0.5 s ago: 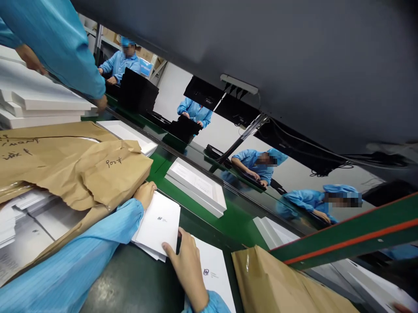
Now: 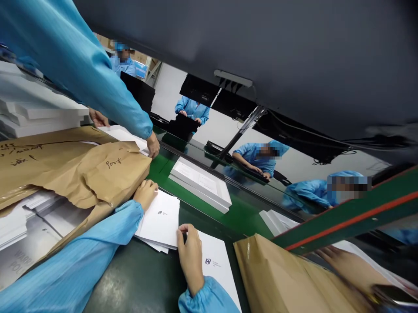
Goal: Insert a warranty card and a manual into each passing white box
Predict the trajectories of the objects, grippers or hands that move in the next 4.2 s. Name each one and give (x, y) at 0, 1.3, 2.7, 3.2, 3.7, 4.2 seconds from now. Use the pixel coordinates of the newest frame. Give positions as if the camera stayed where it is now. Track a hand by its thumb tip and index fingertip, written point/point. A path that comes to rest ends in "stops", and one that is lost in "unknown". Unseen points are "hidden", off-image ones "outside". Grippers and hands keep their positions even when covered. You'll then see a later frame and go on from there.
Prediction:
white warranty card: (160, 218) (165, 214) (172, 195) (174, 195) (180, 197) (177, 198)
white manual booklet: (214, 265) (214, 265) (214, 265) (235, 260) (199, 208) (201, 217)
left hand: (157, 192)/(159, 193) (170, 217)/(165, 196) (167, 195)/(167, 188) (167, 195)/(168, 188) (185, 212)/(185, 199) (184, 211)/(182, 201)
right hand: (180, 230)/(179, 232) (179, 236)/(179, 220) (224, 279)/(234, 266) (258, 273)/(259, 277) (185, 229)/(183, 211) (211, 226)/(221, 211)

